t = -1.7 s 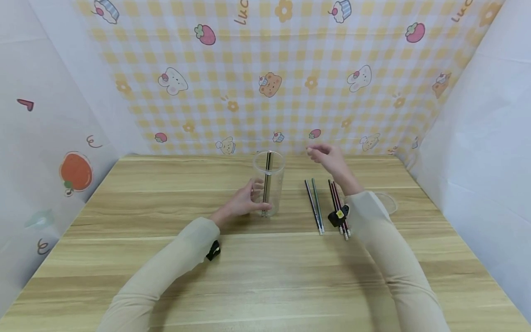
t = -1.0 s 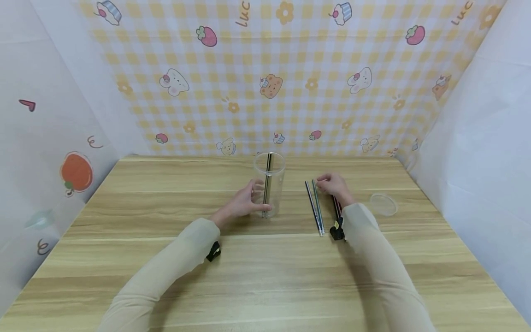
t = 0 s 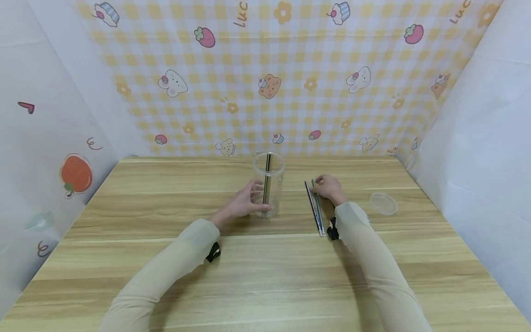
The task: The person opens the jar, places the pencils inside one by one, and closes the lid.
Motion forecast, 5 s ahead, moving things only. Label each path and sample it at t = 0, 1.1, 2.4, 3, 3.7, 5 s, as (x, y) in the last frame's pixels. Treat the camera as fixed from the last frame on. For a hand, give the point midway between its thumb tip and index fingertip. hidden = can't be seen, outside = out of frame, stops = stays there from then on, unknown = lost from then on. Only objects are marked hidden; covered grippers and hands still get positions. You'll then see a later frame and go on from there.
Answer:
teal pencil: (318, 207) (328, 193) (325, 161) (324, 152) (321, 144) (310, 121)
right hand: (312, 186) (325, 168) (329, 133) (327, 123) (325, 114) (317, 90)

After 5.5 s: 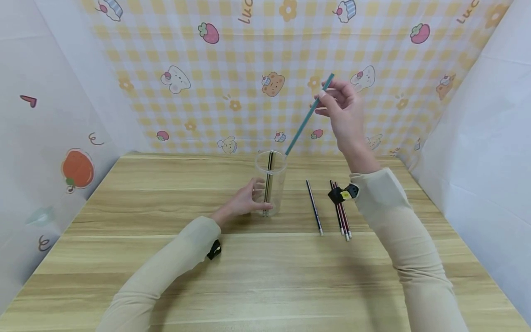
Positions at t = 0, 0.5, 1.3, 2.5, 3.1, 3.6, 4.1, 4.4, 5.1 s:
teal pencil: (308, 117) (291, 141) (280, 169) (277, 180) stops
right hand: (319, 87) (297, 114) (281, 138) (276, 149) (275, 148) (293, 137) (301, 162) (303, 174) (304, 184)

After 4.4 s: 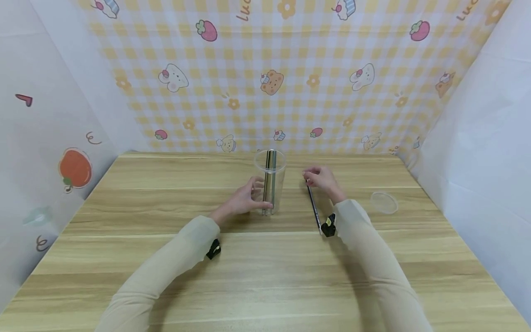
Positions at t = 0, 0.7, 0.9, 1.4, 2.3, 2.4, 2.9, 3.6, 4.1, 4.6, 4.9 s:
blue and white striped pencil: (314, 206) (310, 206) (310, 207) (310, 207) (315, 198) (315, 196) (317, 186) (316, 167) (316, 153) (313, 138) (312, 130)
right hand: (302, 172) (303, 183) (303, 184) (305, 181) (313, 169) (315, 167) (319, 155) (324, 132) (326, 115) (328, 100) (332, 93)

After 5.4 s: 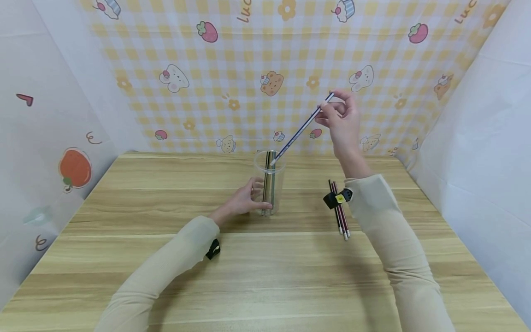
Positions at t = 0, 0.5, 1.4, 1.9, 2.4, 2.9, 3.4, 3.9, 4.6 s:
blue and white striped pencil: (302, 129) (288, 137) (272, 162) (268, 175) (266, 181) (270, 185) stops
right hand: (325, 96) (308, 106) (282, 131) (273, 145) (269, 152) (271, 150) (292, 137) (315, 149) (328, 181)

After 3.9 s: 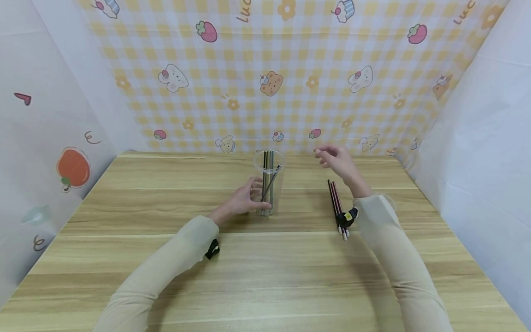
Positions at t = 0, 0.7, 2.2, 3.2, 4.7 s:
black pencil: (334, 206) (334, 206) (332, 208) (326, 183) (323, 155)
right hand: (314, 149) (327, 182) (329, 188) (329, 156) (330, 127)

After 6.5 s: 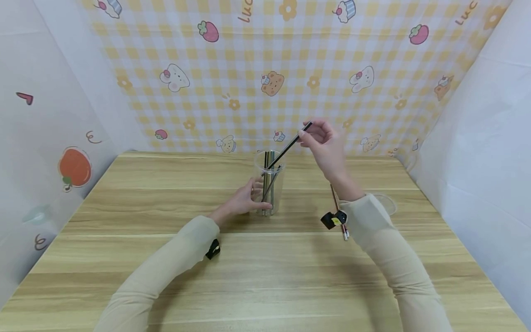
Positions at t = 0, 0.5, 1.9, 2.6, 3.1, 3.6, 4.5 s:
black pencil: (285, 151) (278, 163) (270, 174) (268, 186) stops
right hand: (299, 128) (290, 137) (279, 148) (279, 147) (300, 142) unknown

